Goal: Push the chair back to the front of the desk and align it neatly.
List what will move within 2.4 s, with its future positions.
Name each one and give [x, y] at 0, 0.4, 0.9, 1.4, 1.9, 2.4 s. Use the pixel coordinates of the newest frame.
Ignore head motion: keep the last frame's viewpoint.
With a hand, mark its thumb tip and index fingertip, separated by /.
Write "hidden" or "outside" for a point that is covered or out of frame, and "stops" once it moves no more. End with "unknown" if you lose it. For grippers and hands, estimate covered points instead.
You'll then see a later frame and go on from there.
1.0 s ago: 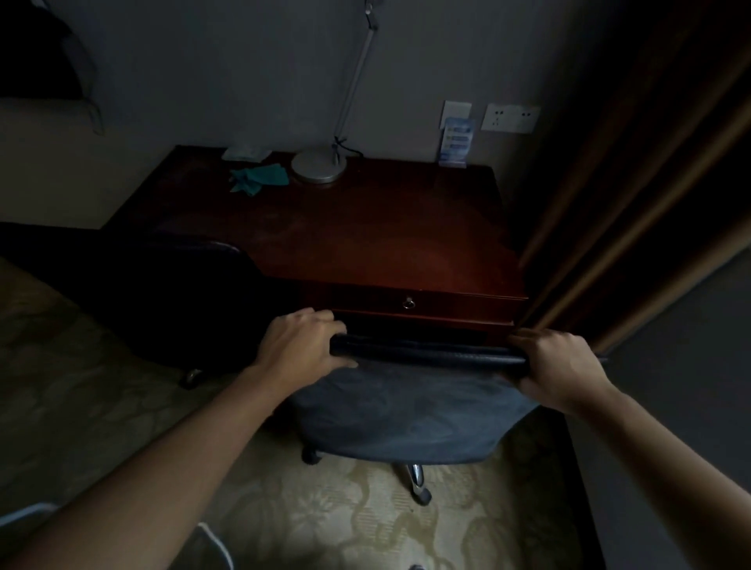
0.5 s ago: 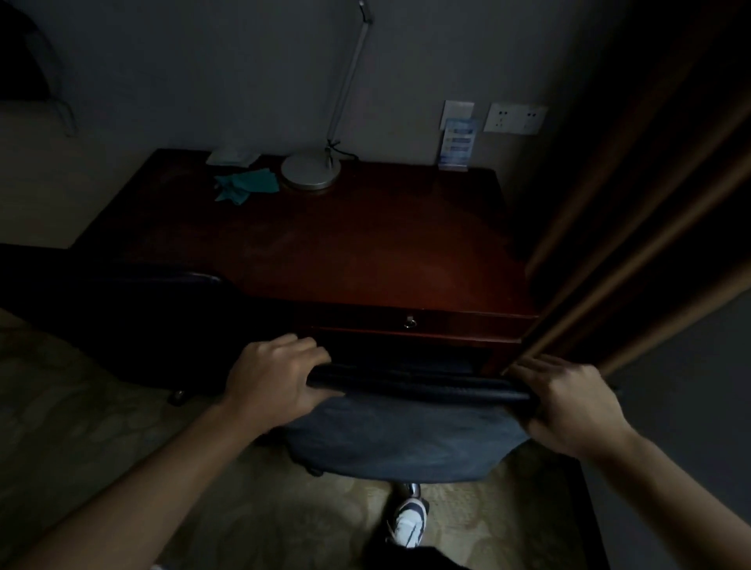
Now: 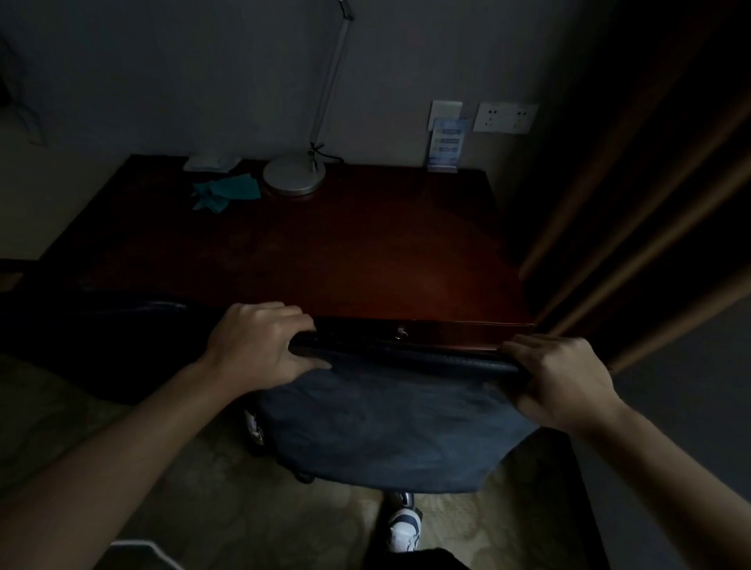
office chair with gray backrest: [393, 414] [391, 421] [418, 351] [418, 353] [428, 351] [446, 371]
left hand: [333, 363]/[310, 335] [333, 377]/[307, 354] [365, 317]/[344, 294] [366, 318]/[341, 295] [368, 317]/[341, 299] [372, 326]/[362, 295]
right hand: [494, 381]/[499, 364] [493, 387]/[494, 361] [499, 316]/[505, 296] [497, 318]/[506, 294] [499, 323]/[510, 298] [504, 336]/[498, 304]

